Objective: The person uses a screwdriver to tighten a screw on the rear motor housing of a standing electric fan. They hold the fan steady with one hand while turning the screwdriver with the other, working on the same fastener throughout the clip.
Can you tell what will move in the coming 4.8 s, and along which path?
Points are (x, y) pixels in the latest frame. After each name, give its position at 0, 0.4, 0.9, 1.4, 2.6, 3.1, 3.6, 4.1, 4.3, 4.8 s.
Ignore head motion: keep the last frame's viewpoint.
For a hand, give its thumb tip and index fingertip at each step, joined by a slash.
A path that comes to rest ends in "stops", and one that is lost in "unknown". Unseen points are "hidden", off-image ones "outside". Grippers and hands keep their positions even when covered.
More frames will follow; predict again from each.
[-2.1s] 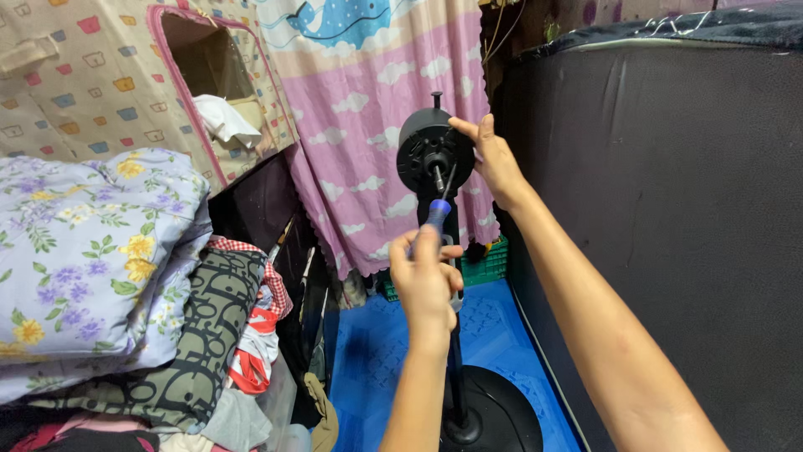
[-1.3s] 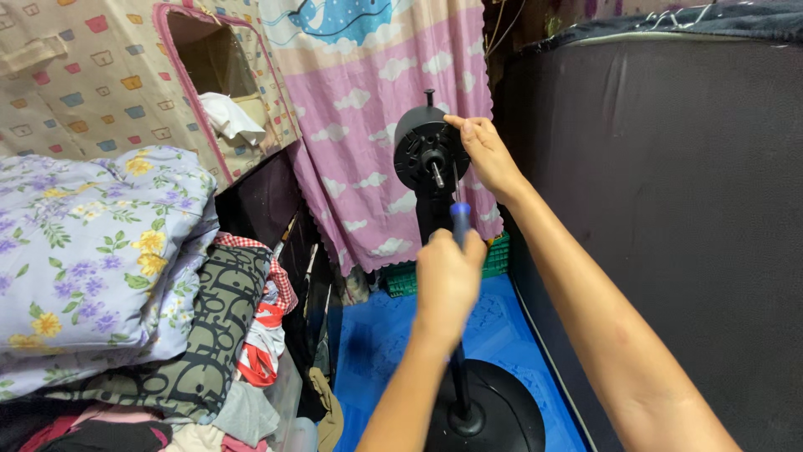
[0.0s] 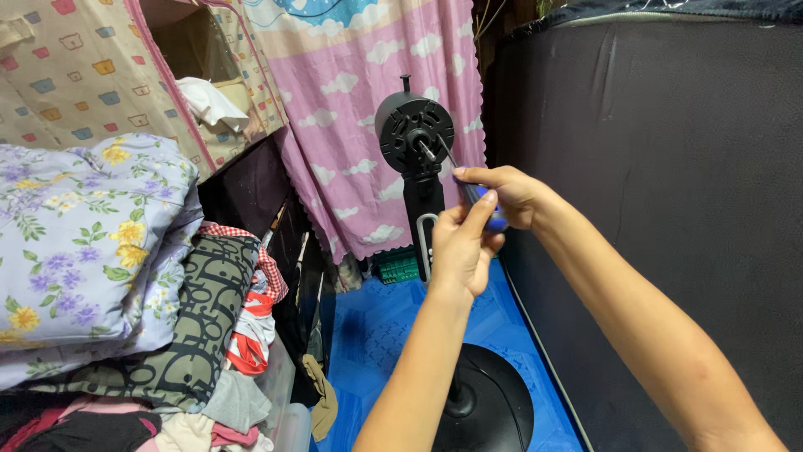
blue and gray screwdriver: (479, 196) (468, 189) (450, 199) (427, 188) (441, 185) (437, 189) (410, 175) (442, 178) stops
left hand: (491, 193)/(488, 201) (475, 207)/(478, 199) (453, 211)/(457, 222) (418, 202)/(431, 203) (448, 222)/(445, 214) (451, 207)/(444, 250) (394, 193)/(408, 202) (427, 191)/(460, 214) (460, 201)/(444, 195) (480, 214)/(465, 210)
right hand: (462, 171)/(462, 193) (487, 107)/(461, 115) (445, 103)/(429, 105) (446, 127)/(435, 108) (434, 165)/(442, 140) (440, 162)/(458, 128) (426, 175)/(436, 149) (437, 163)/(445, 155) (435, 164)/(446, 159) (470, 158)/(471, 121)

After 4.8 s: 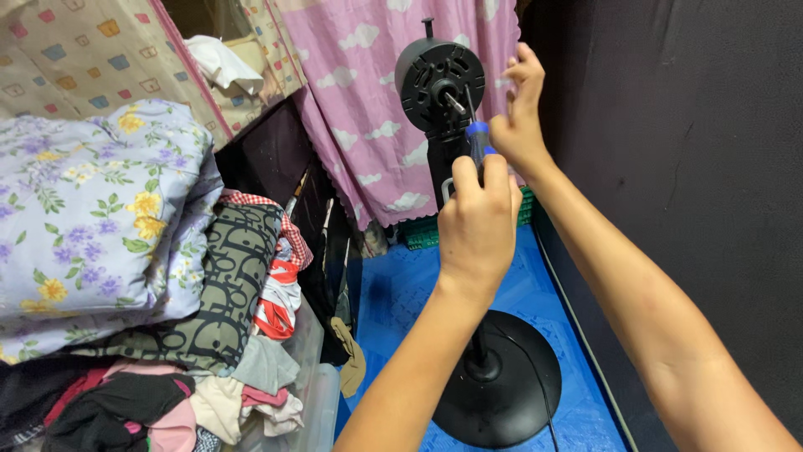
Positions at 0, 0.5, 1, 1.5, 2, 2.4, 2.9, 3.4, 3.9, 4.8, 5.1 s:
blue and gray screwdriver: (477, 134) (462, 151) (457, 142) (465, 154) (483, 170) (497, 193) (488, 184) (463, 213) (430, 212) (410, 189) (434, 196)
black standing fan without blades: (443, 107) (439, 116) (439, 111) (441, 124) (436, 102) (436, 102) (436, 102) (431, 112) (414, 118) (417, 118) (419, 110)
left hand: (514, 177)/(496, 172) (467, 197)/(462, 160) (477, 156)/(440, 164) (452, 180)/(474, 176) (473, 203)/(500, 188) (489, 234)/(521, 236) (510, 211)/(504, 224) (483, 253)/(465, 250) (408, 238)/(440, 243) (413, 244)/(412, 197) (445, 228)/(428, 209)
right hand: (502, 115)/(506, 70) (461, 123)/(474, 71) (465, 126)/(478, 70) (472, 136)/(482, 82) (530, 158)/(487, 181) (504, 183)/(495, 204) (475, 44)/(478, 65) (445, 62)/(436, 78) (445, 65)/(440, 74) (446, 63)/(441, 71) (450, 60)/(440, 72)

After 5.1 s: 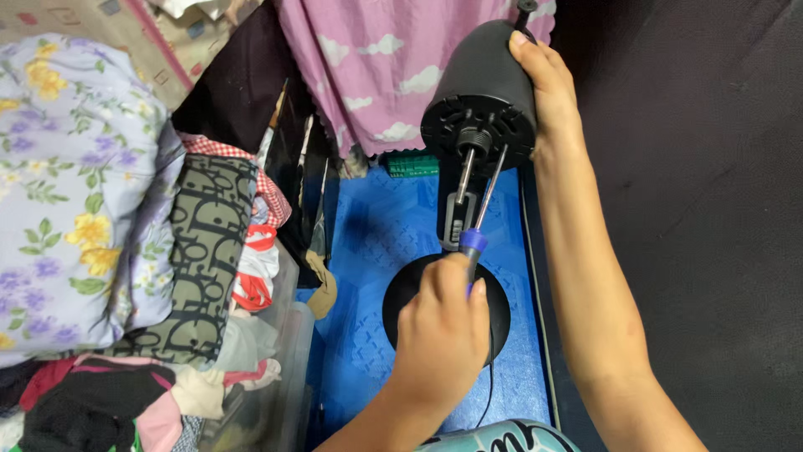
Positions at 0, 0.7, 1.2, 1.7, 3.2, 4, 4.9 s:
blue and gray screwdriver: (472, 245) (472, 251) (470, 256) (464, 233) (504, 214) (488, 220) (503, 209)
left hand: (479, 286)/(463, 261) (494, 314)/(452, 268) (445, 275)/(441, 256) (471, 313)/(446, 256) (519, 233)/(490, 195) (521, 283)/(470, 217) (511, 240)/(489, 215)
right hand: (516, 41)/(495, 47) (512, 46)/(494, 49) (513, 42)/(503, 42) (515, 27)/(491, 41) (503, 11)/outside (499, 15)/outside (506, 14)/outside

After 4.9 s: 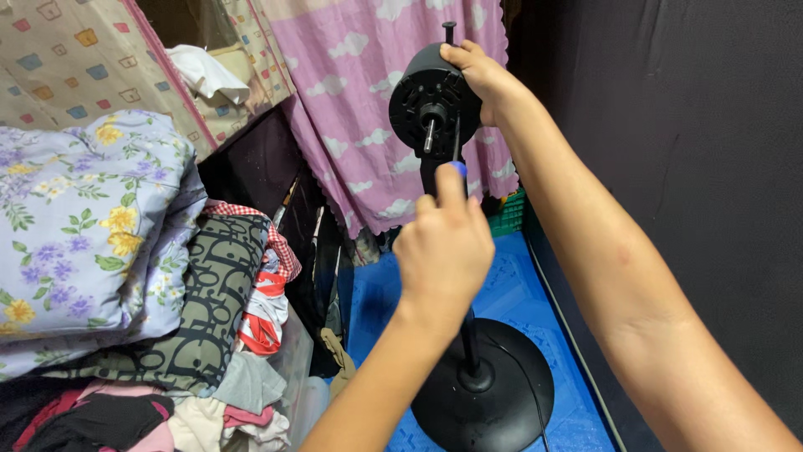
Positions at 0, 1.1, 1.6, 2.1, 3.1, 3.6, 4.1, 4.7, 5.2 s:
blue and gray screwdriver: (458, 171) (429, 174) (443, 167) (444, 189) (454, 174) (451, 185) (456, 174) (429, 186) (440, 185)
left hand: (474, 202)/(447, 178) (427, 223)/(430, 183) (445, 207)/(437, 181) (442, 193)/(428, 190) (469, 207)/(431, 193) (432, 203)/(448, 217) (458, 217)/(442, 163) (398, 209)/(431, 206) (468, 231)/(421, 197)
right hand: (442, 47)/(461, 40) (444, 43)/(465, 36) (445, 46)/(465, 38) (442, 50)/(464, 41) (447, 46)/(468, 37) (445, 47)/(464, 36) (448, 46)/(467, 34) (451, 44)/(441, 35) (451, 83)/(442, 52)

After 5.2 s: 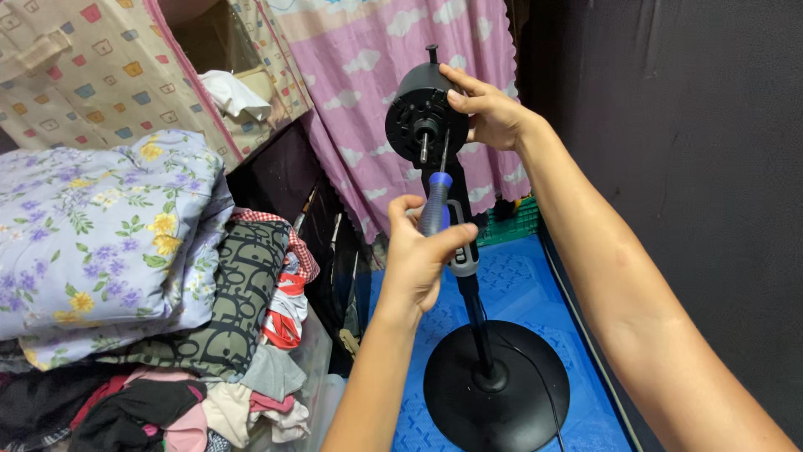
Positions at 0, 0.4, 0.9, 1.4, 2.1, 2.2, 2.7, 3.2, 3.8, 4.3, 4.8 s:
blue and gray screwdriver: (439, 187) (432, 176) (449, 186) (438, 180) (425, 180) (426, 180) (444, 177) (436, 168) (441, 182) (479, 180) (479, 161)
black standing fan without blades: (428, 138) (430, 133) (431, 133) (425, 129) (421, 133) (422, 134) (426, 132) (432, 130) (434, 128) stops
left hand: (465, 229)/(423, 200) (439, 212)/(431, 179) (441, 194)/(444, 201) (443, 220)/(438, 191) (416, 185)/(418, 192) (417, 184)/(424, 186) (478, 217)/(432, 179) (446, 199)/(442, 143) (415, 207)/(445, 198) (454, 201)/(503, 199) (514, 187)/(483, 207)
right hand: (449, 95)/(441, 68) (450, 89)/(446, 66) (452, 84)/(446, 66) (444, 85)/(446, 64) (441, 90)/(441, 73) (440, 92)/(439, 75) (450, 90)/(448, 73) (453, 87)/(452, 72) (458, 86)/(457, 69) (514, 190)/(502, 220) (471, 172)/(479, 184)

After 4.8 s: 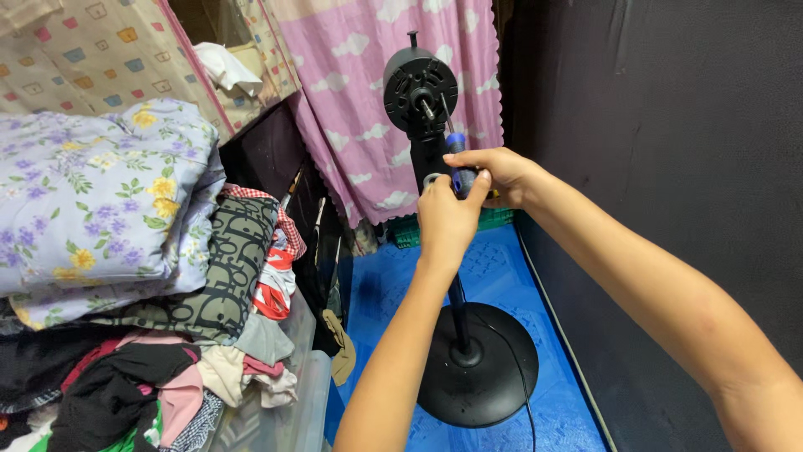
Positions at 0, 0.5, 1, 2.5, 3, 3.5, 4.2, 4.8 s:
blue and gray screwdriver: (457, 147) (459, 133) (469, 124) (446, 113) (445, 136) (411, 154) (403, 153) (403, 152)
black standing fan without blades: (422, 112) (422, 112) (422, 112) (422, 112) (422, 112) (414, 111) (414, 114) (402, 119)
left hand: (488, 171)/(460, 191) (445, 144)/(482, 161) (461, 133)/(508, 151) (480, 161)/(473, 113) (458, 192)/(470, 158) (404, 204)/(403, 173) (382, 164)/(412, 178) (403, 191)/(393, 150)
right hand: (449, 157)/(457, 170) (472, 126)/(480, 165) (473, 109)/(487, 144) (455, 149)/(456, 108) (464, 58)/(449, 55) (434, 57)/(431, 85) (440, 59)/(433, 78) (420, 71)/(423, 59)

